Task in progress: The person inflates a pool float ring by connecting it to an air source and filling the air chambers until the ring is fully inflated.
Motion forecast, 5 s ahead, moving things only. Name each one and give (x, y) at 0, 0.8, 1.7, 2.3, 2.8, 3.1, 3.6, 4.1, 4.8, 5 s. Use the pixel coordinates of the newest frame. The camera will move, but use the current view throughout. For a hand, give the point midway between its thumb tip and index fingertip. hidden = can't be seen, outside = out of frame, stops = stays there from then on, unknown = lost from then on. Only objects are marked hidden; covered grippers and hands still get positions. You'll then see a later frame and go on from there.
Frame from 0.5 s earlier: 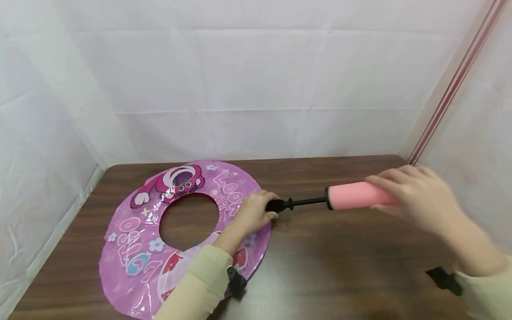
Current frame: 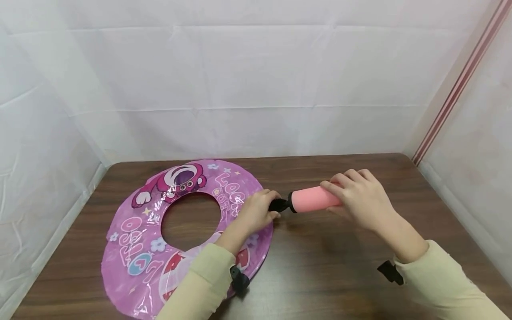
pink hand air pump: (310, 199) (354, 203) (329, 201) (335, 197) (310, 201) (325, 198) (341, 203) (311, 201) (354, 201) (323, 200)
right hand: (319, 196) (367, 200) (344, 200) (348, 194) (318, 197) (337, 195) (353, 200) (321, 197) (371, 199) (333, 198)

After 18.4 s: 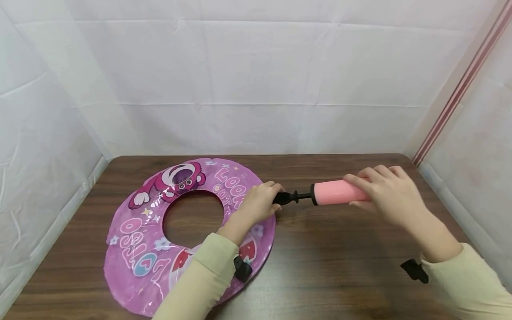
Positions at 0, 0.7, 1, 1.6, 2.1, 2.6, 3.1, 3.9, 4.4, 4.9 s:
pink hand air pump: (330, 192) (327, 196) (317, 195) (368, 189) (318, 192) (336, 191) (336, 191) (339, 194) (331, 192) (319, 192)
right hand: (338, 189) (334, 192) (322, 193) (382, 187) (325, 188) (343, 189) (345, 188) (349, 192) (338, 188) (324, 190)

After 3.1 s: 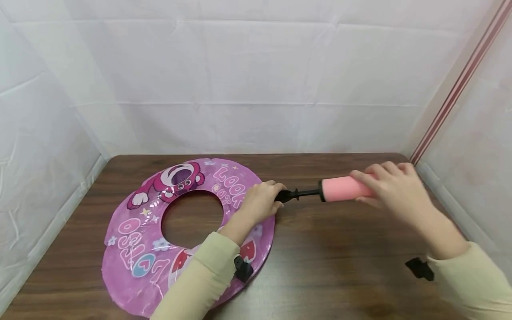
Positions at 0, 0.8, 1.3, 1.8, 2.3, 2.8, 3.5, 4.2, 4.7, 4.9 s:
pink hand air pump: (336, 189) (339, 192) (331, 190) (319, 191) (374, 194) (319, 191) (374, 191) (315, 192) (358, 195) (357, 196)
right hand: (344, 185) (349, 189) (337, 185) (324, 188) (382, 193) (323, 188) (381, 189) (320, 188) (365, 193) (363, 194)

